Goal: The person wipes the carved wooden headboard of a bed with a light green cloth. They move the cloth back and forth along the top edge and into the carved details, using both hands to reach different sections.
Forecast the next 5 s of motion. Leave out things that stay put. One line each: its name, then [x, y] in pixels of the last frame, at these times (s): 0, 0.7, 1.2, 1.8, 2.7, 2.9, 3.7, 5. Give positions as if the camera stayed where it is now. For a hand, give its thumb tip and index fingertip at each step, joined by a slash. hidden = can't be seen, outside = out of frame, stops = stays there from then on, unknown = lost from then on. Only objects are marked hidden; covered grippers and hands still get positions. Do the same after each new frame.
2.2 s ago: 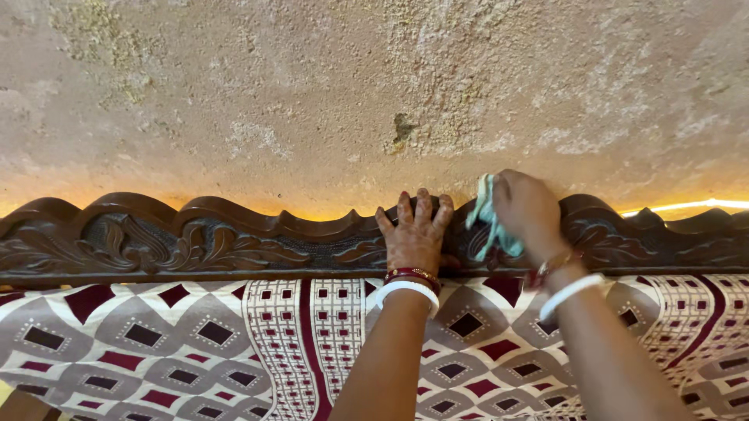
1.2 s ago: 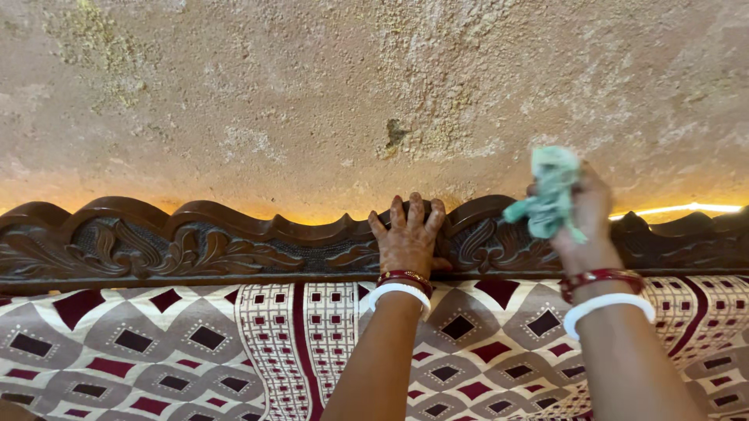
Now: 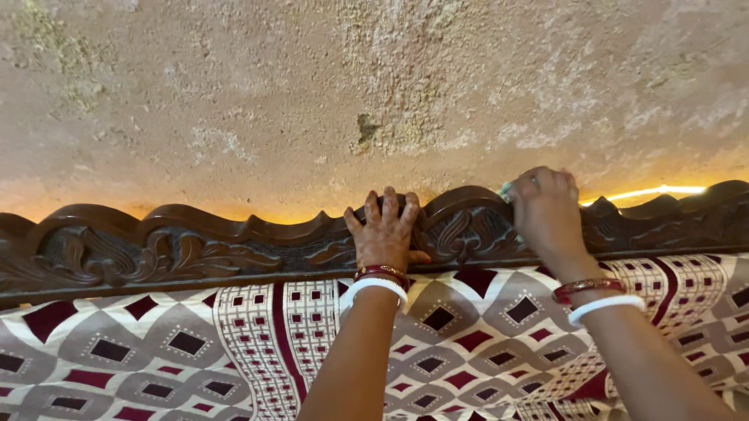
light green cloth: [508, 193] [537, 196] [460, 185] [433, 182] [396, 194] [405, 188] [376, 212] [417, 190]
left hand: [430, 263]/[412, 192] [429, 264]/[407, 194] [424, 262]/[404, 195] [390, 253]/[374, 180] [370, 264]/[379, 201] [285, 249]/[292, 185] [315, 278]/[310, 207] [310, 276]/[305, 215]
right hand: [521, 187]/[521, 186] [550, 182]/[548, 187] [475, 179]/[468, 177] [440, 217]/[427, 198] [397, 200]/[402, 181] [408, 169]/[422, 185] [372, 225]/[372, 212] [420, 189]/[426, 192]

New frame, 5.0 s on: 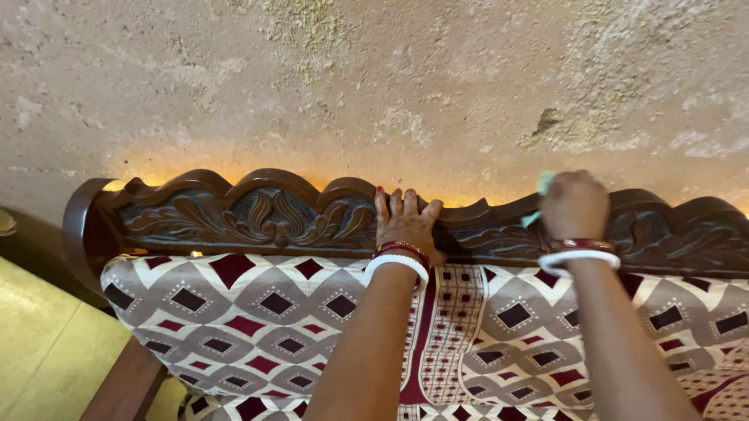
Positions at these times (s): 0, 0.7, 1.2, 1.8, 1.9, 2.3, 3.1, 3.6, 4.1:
light green cloth: [543, 189] [505, 201] [501, 207] [476, 232] [441, 239] [544, 255] [509, 234] [569, 235] [527, 234]
left hand: [441, 263]/[436, 204] [437, 262]/[435, 203] [440, 264]/[435, 205] [426, 255]/[433, 202] stops
right hand: [547, 189]/[552, 192] [503, 218]/[498, 207] [501, 224]/[494, 207] [489, 237]/[495, 228] [462, 267]/[449, 250] [545, 270]/[546, 259] [496, 242]/[515, 232] [556, 233]/[575, 229] [519, 230]/[534, 224]

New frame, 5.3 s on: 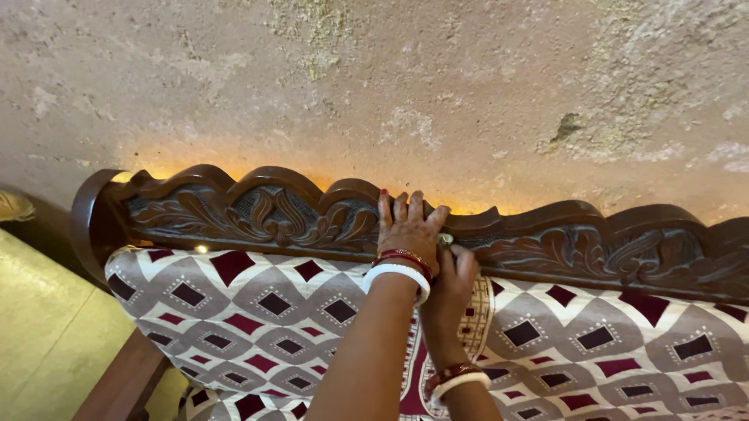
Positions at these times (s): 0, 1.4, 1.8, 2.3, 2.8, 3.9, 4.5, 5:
light green cloth: [446, 240] [487, 267] [596, 272] [453, 253] [453, 260] [425, 239] [414, 235] [451, 204]
left hand: [431, 264]/[445, 208] [423, 253]/[438, 202] [424, 253]/[437, 201] [436, 252]/[440, 198] [401, 242]/[415, 179] [375, 226]/[401, 184] [370, 217]/[398, 181] [367, 222]/[397, 184]
right hand: [438, 263]/[447, 245] [502, 281]/[501, 270] [610, 285]/[609, 273] [452, 277]/[459, 262] [461, 271]/[461, 260] [420, 262]/[424, 252] [407, 252]/[409, 244] [463, 220]/[457, 201]

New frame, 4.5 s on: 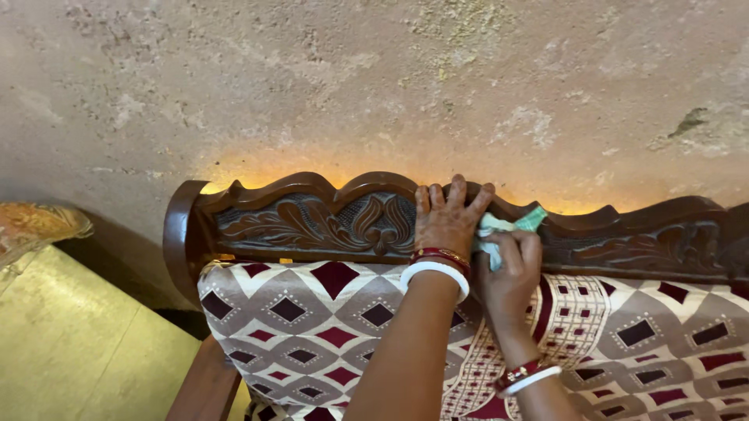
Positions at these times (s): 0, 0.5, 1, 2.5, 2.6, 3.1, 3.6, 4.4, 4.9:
light green cloth: [503, 232] [537, 198] [533, 200] [661, 184] [639, 196] [638, 192] [583, 207] [501, 210] [480, 175]
left hand: [457, 215]/[489, 177] [456, 220]/[487, 180] [455, 220]/[484, 179] [558, 280]/[567, 198] [556, 279]/[566, 199] [551, 277]/[563, 200] [473, 233]/[479, 163] [475, 223]/[469, 185] [457, 210]/[461, 147]
right hand: [494, 249]/[499, 241] [552, 213]/[544, 195] [554, 216]/[540, 200] [679, 198]/[662, 191] [653, 216]/[636, 202] [625, 226]/[612, 203] [588, 223]/[575, 198] [506, 197]/[499, 188] [489, 190]/[487, 187]

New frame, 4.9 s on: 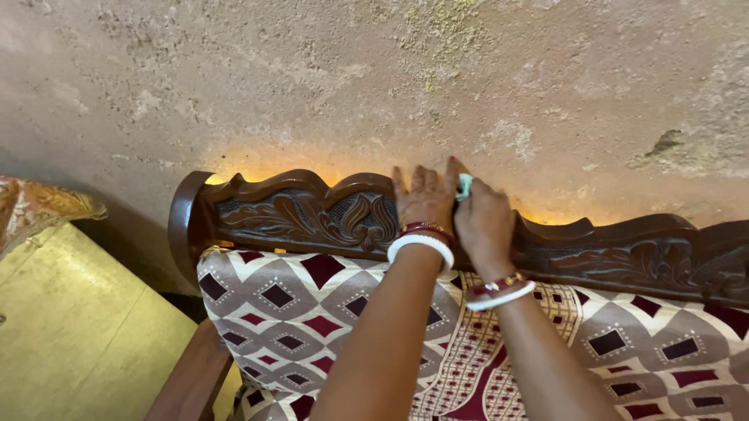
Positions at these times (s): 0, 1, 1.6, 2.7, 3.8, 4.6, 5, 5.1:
light green cloth: [465, 186] hidden hidden [445, 207] [486, 225] [493, 221] [497, 217] [489, 214]
left hand: [440, 217]/[448, 158] [400, 217]/[411, 155] [399, 217]/[413, 154] [402, 222]/[414, 154] [405, 230]/[404, 180] [459, 237]/[470, 185] [469, 250]/[477, 187] [467, 248]/[476, 186]
right hand: [471, 201]/[471, 198] [429, 205]/[432, 203] [428, 199]/[433, 202] [454, 195]/[453, 194] [494, 211]/[496, 209] [499, 208]/[500, 207] [507, 228]/[505, 214] [502, 214]/[501, 210]

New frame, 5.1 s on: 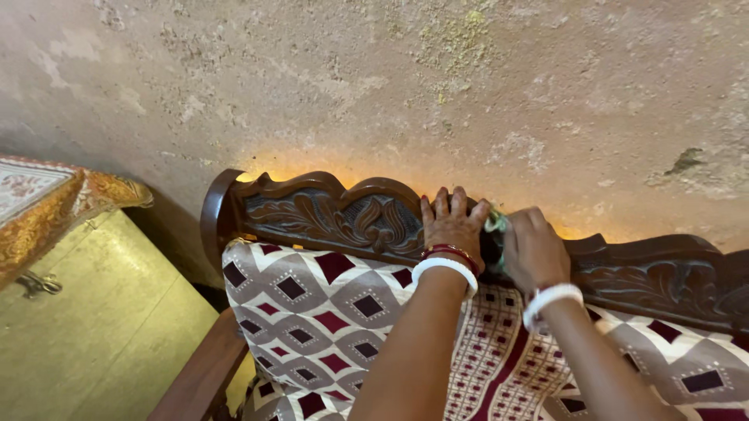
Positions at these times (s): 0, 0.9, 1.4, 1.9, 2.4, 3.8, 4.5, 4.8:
light green cloth: [496, 226] [522, 230] [593, 233] [683, 237] [701, 243] [655, 291] [548, 268] [554, 281]
left hand: [470, 258]/[483, 198] [475, 259]/[486, 197] [475, 260]/[477, 200] [551, 291]/[554, 225] [554, 300]/[555, 231] [548, 295]/[548, 226] [483, 247]/[474, 189] [471, 235]/[478, 190]
right hand: [508, 226]/[509, 223] [539, 231]/[537, 220] [620, 251]/[609, 236] [690, 248]/[682, 238] [701, 264]/[693, 248] [693, 305]/[687, 280] [547, 284]/[564, 267] [550, 298]/[541, 285]

